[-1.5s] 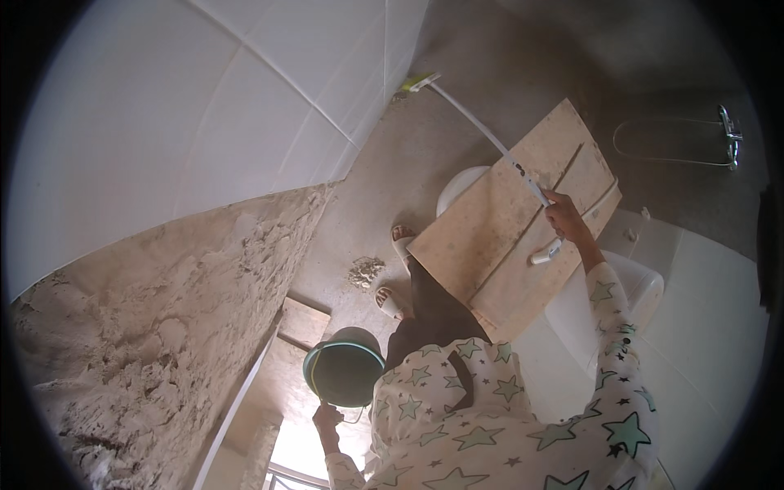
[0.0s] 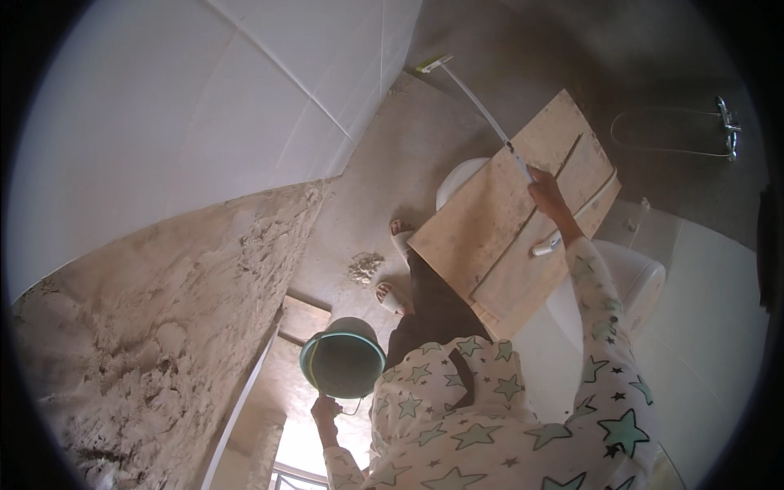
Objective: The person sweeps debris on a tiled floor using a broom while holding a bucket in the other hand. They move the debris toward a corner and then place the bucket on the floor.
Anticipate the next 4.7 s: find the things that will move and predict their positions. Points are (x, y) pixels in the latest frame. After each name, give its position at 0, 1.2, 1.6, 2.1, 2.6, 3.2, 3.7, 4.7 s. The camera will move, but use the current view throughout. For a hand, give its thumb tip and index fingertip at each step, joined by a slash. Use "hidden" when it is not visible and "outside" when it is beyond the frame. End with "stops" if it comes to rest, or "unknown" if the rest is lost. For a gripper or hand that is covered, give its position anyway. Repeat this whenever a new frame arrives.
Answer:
white-handled broom with green bristles: (488, 116) (484, 112) (467, 112) (486, 115) (467, 116) (463, 122) (466, 119) (478, 116)
right hand: (532, 186)/(524, 164) (523, 183)/(519, 162) (507, 161)/(501, 144) (540, 187)/(531, 166) (521, 179)/(507, 160) (510, 180)/(498, 165) (501, 174)/(495, 156) (528, 181)/(518, 160)

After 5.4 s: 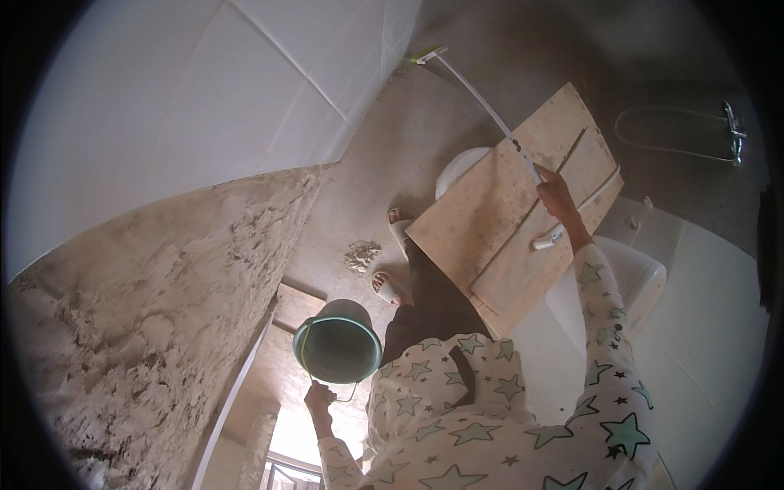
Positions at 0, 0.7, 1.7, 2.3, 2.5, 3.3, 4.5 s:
white-handled broom with green bristles: (491, 111) (497, 104) (522, 116) (525, 101) (502, 99) (487, 99) (476, 115)
right hand: (549, 186)/(541, 161) (537, 174)/(533, 151) (578, 167)/(568, 146) (550, 166)/(549, 150) (528, 152)/(526, 142) (514, 160)/(510, 148) (520, 184)/(511, 161)

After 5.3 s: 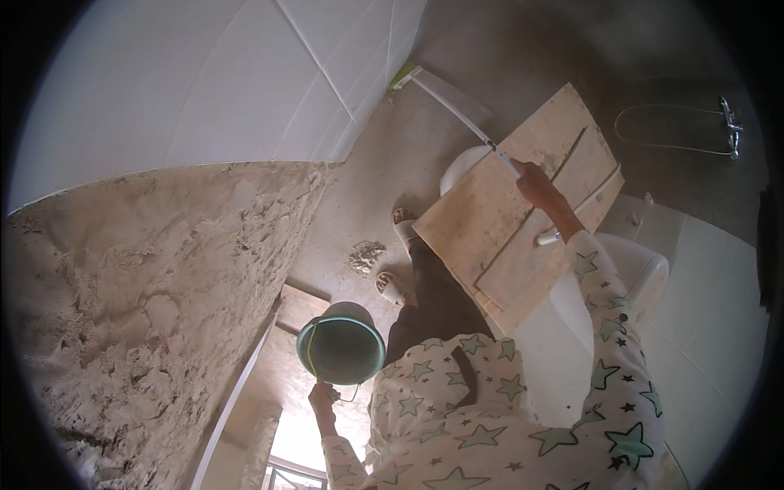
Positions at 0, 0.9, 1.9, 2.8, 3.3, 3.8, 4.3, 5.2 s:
white-handled broom with green bristles: (466, 120) (478, 133) (473, 84) (499, 112) (476, 98) (486, 97) (494, 101) (477, 96)
green plastic bucket: (342, 344) (344, 344) (342, 341) (344, 339) (334, 336) (325, 330) (325, 324) (328, 322)
left hand: (320, 378)/(330, 386) (330, 377)/(337, 384) (318, 379)/(330, 386) (320, 376)/(331, 384) (304, 377)/(316, 385) (291, 367)/(303, 377) (288, 362)/(300, 372) (295, 361)/(308, 371)
right hand: (526, 179)/(513, 161) (559, 204)/(544, 183) (530, 139)/(519, 123) (555, 184)/(544, 165) (512, 152)/(504, 134) (514, 156)/(509, 139) (524, 166)/(518, 146) (506, 159)/(496, 150)

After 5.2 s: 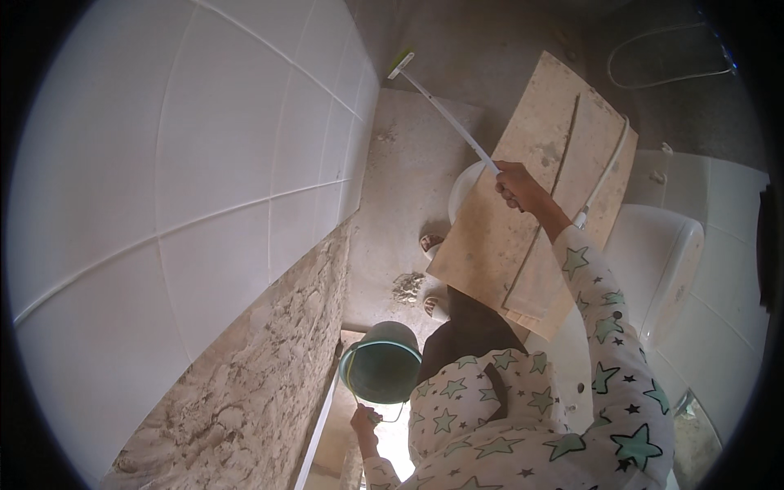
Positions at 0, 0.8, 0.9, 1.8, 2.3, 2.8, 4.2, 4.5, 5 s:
white-handled broom with green bristles: (451, 119) (454, 122) (457, 124) (470, 76) (476, 81) (484, 98) (452, 124) (444, 123) (442, 123)
right hand: (500, 178)/(490, 168) (516, 169)/(504, 165) (521, 171)/(509, 164) (535, 59)/(531, 62) (541, 70)/(538, 69) (572, 143)/(557, 131) (503, 186)/(495, 170) (496, 178)/(488, 162) (497, 178)/(487, 161)

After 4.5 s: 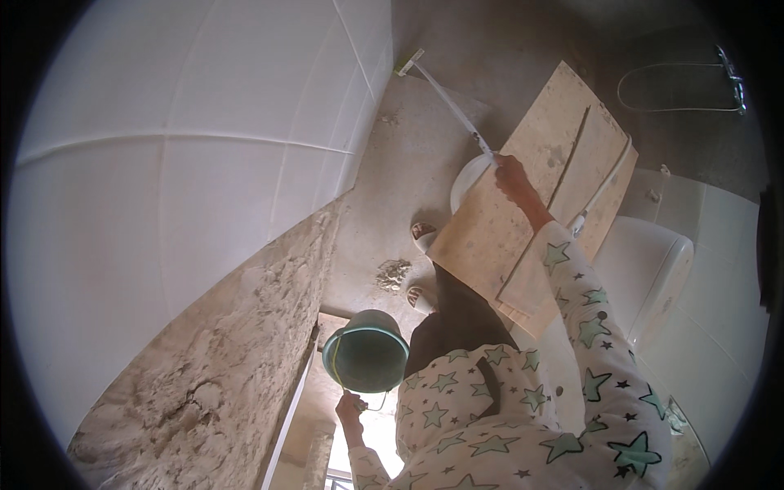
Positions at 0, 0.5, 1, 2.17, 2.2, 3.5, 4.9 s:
white-handled broom with green bristles: (456, 109) (455, 108) (455, 106) (506, 84) (504, 83) (506, 83) (476, 91)
right hand: (501, 169)/(494, 153) (503, 169)/(493, 151) (502, 163)/(494, 148) (573, 135)/(563, 119) (572, 130)/(562, 116) (606, 110)/(584, 97) (543, 140)/(531, 126)

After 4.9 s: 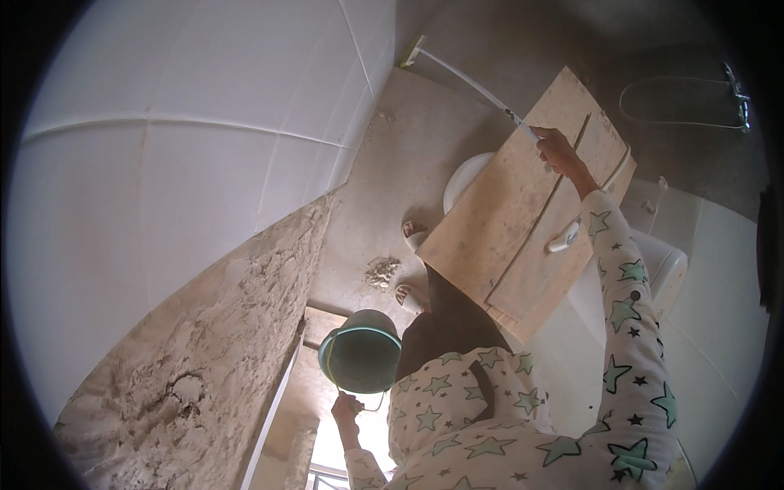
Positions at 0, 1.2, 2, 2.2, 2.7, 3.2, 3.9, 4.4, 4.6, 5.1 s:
white-handled broom with green bristles: (483, 92) (508, 95) (490, 104) (490, 97) (498, 113) (486, 110) (485, 91) (480, 114) (494, 109) (476, 128)
right hand: (547, 146)/(535, 131) (587, 160)/(573, 141) (557, 174)/(544, 156) (540, 159)/(532, 144) (564, 186)/(554, 172) (559, 184)/(548, 173) (538, 157)/(533, 140) (553, 180)/(538, 170) (553, 186)/(541, 170) (548, 192)/(533, 178)

